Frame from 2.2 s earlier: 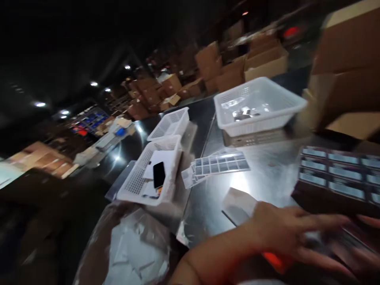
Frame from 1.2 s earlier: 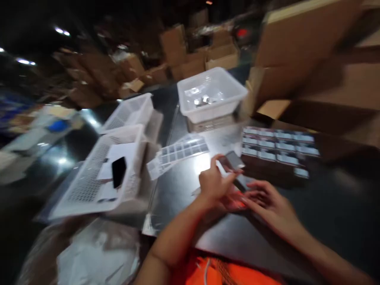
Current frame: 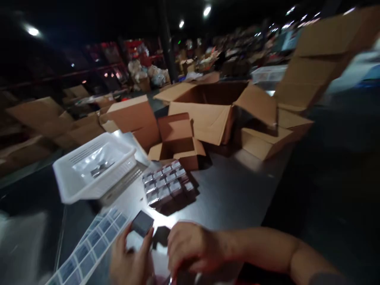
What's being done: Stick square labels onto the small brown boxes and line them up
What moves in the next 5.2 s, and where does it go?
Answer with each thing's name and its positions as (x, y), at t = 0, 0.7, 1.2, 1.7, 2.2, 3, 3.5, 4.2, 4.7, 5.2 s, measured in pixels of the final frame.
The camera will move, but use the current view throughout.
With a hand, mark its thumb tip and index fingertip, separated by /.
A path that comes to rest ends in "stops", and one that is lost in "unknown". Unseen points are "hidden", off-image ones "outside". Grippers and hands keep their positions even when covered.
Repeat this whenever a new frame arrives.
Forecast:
small brown box: (141, 226) (173, 225) (173, 225) (173, 224) (172, 224) (174, 143) hidden hidden hidden hidden
nearly empty label sheet: (160, 260) (173, 282) (173, 282) (173, 282) (173, 282) (173, 282) (173, 282) (150, 262) (148, 269) (149, 278)
left hand: (149, 227)/(134, 221) (174, 234)/(164, 217) (174, 234)/(166, 218) (176, 234)/(166, 217) (178, 234)/(166, 216) (181, 239)/(170, 218) (174, 229)/(168, 214) (144, 226)/(144, 217) (148, 229)/(143, 236) (153, 236)/(146, 239)
right hand: (173, 280)/(180, 270) (173, 215)/(178, 194) (172, 216)/(178, 195) (172, 215)/(179, 195) (172, 218)/(180, 196) (174, 152)/(172, 141) (154, 157)/(163, 155) (158, 247)/(160, 222) (162, 246)/(159, 226) (165, 242)/(160, 229)

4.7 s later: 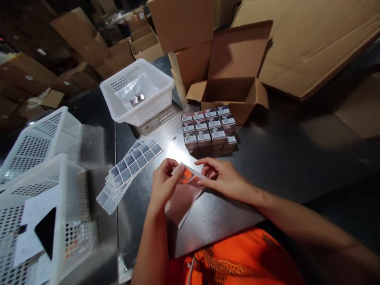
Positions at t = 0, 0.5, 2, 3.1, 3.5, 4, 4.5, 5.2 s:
small brown box: (218, 138) (218, 138) (218, 138) (199, 151) (194, 170) (199, 175) (200, 172) (204, 174)
nearly empty label sheet: (185, 194) (186, 200) (189, 212) (188, 207) (187, 208) (192, 192) (194, 179) (193, 178)
square label: hidden hidden hidden (216, 165) (205, 173) (213, 145) (213, 161) (206, 172)
left hand: (185, 165)/(178, 169) (189, 172)/(181, 172) (193, 170)/(192, 179) (180, 171)/(190, 179) (196, 178)/(190, 170) (208, 196)/(192, 158) (202, 179)/(193, 160) (201, 180)/(196, 161)
right hand: (196, 182)/(194, 166) (200, 181)/(194, 169) (197, 181)/(194, 182) (210, 175)/(214, 181) (210, 186)/(214, 182) (205, 185)/(217, 146) (216, 158)/(220, 155) (209, 169)/(209, 147)

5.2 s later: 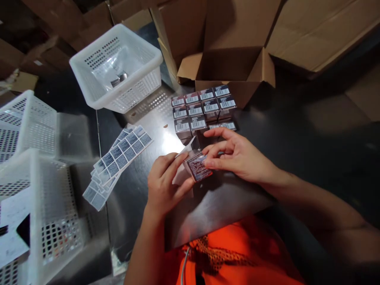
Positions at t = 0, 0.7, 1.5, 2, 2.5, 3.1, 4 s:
small brown box: (198, 167) (199, 166) (183, 175) (183, 172) (181, 161) (195, 169) (199, 165)
nearly empty label sheet: (185, 174) (185, 174) (190, 208) (196, 203) (199, 198) (193, 199) (192, 199)
square label: (200, 167) (200, 167) (178, 174) (179, 170) hidden hidden hidden
square label: hidden hidden (208, 167) (208, 167) (254, 131) (200, 135) (201, 167)
left hand: (195, 175)/(188, 153) (195, 175)/(190, 152) (186, 199)/(186, 164) (187, 191)/(186, 164) (183, 178)/(181, 151) (202, 176)/(192, 155) (199, 173)/(192, 154)
right hand: (204, 164)/(204, 136) (200, 164)/(206, 137) (204, 165)/(193, 156) (206, 166)/(197, 164) (239, 181)/(263, 136) (211, 176)/(211, 146) (203, 162)/(209, 135)

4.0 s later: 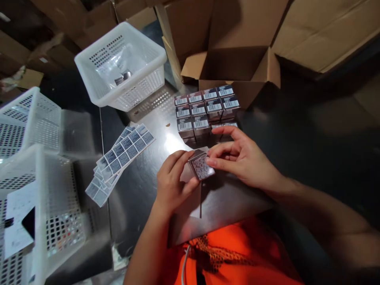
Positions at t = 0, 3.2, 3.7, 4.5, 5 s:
sheet of square labels: (125, 152) (125, 152) (121, 154) (127, 199) (151, 178)
right hand: (205, 162)/(212, 135) (166, 78)/(168, 74) (143, 151)/(143, 145) (150, 208)/(147, 202) (180, 172)/(183, 155)

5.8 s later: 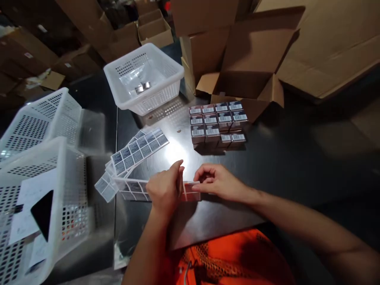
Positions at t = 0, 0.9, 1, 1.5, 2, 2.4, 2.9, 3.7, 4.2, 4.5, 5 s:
small brown box: (212, 135) (212, 135) (212, 135) (216, 143) (195, 168) (203, 175) (205, 175) (205, 175) (172, 156) stops
sheet of square labels: (157, 190) (163, 199) (164, 198) (174, 205) (176, 199) (176, 199) (176, 199) (176, 199) (166, 196) stops
square label: hidden hidden (229, 135) (255, 130) (220, 168) (210, 173) (207, 175) (207, 176) (172, 155) stops
left hand: (181, 168)/(181, 162) (173, 162)/(173, 161) (177, 162)/(177, 161) (196, 170)/(193, 164) (191, 178)/(190, 157) (194, 187)/(199, 164) (197, 186)/(200, 165) (200, 185)/(202, 166) (176, 165)/(163, 150) (177, 163)/(164, 151) (178, 163)/(165, 151)
right hand: (189, 188)/(194, 184) (205, 178)/(205, 178) (215, 156)/(223, 140) (218, 145)/(213, 137) (223, 172)/(232, 168) (212, 168)/(215, 151) (209, 171)/(218, 153) (205, 172)/(216, 154) (197, 189)/(190, 182) (203, 188)/(188, 186) (200, 189)/(191, 187)

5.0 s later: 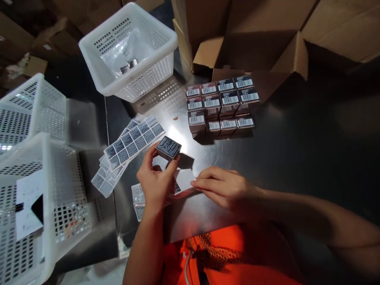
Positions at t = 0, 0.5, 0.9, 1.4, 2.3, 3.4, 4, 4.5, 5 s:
small brown box: (169, 149) (167, 148) (162, 148) (196, 171) (204, 172) (208, 181) (259, 33) (233, 46) hidden
sheet of square labels: (165, 191) (165, 192) (168, 197) (176, 197) stops
square label: (188, 192) (190, 195) (197, 226) (214, 174) (207, 173) (208, 185) hidden hidden hidden
left hand: (175, 156)/(160, 143) (173, 156)/(157, 143) (169, 155)/(152, 142) (198, 184)/(189, 162) (202, 182)/(196, 162) (207, 191)/(200, 168) (202, 179)/(198, 160) (202, 177)/(202, 162) (188, 163)/(187, 154)
right hand: (201, 186)/(190, 184) (203, 196)/(191, 195) (213, 231)/(208, 228) (218, 167)/(223, 140) (211, 168)/(220, 144) (210, 186)/(212, 148) (263, 48)/(262, 23) (230, 55)/(234, 49) unknown

